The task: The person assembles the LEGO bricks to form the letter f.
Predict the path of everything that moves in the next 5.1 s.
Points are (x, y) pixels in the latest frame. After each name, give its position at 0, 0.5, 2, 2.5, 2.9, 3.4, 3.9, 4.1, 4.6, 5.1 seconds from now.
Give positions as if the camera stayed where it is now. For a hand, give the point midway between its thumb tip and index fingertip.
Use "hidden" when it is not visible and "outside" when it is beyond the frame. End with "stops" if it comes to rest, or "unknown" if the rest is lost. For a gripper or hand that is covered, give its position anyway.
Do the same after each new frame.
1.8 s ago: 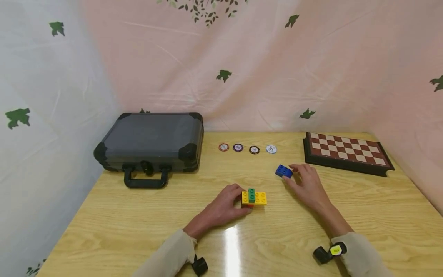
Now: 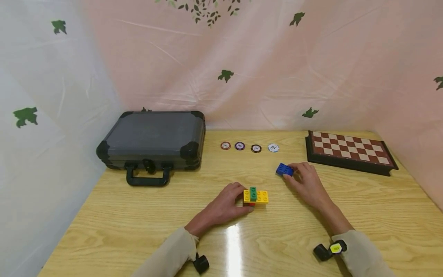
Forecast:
blue curved LEGO brick: (284, 170) (281, 169) (264, 177) (263, 182) (261, 186) stops
right hand: (288, 170) (285, 170) (268, 178) (266, 184) (264, 188) (264, 191) stops

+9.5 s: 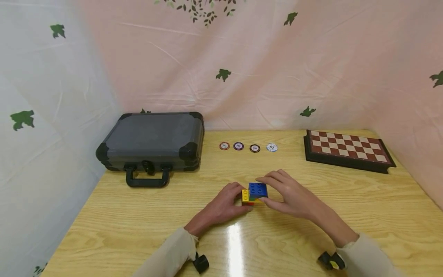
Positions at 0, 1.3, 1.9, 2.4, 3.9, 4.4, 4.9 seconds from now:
yellow, green and red LEGO stack: (252, 199) (252, 200) (252, 200) (252, 200) (251, 185) stops
blue curved LEGO brick: (258, 190) (257, 190) (258, 191) (258, 190) (256, 171) stops
left hand: (251, 201) (251, 198) (244, 197) (243, 196) (245, 181) stops
right hand: (259, 190) (264, 198) (264, 197) (265, 197) (263, 181) stops

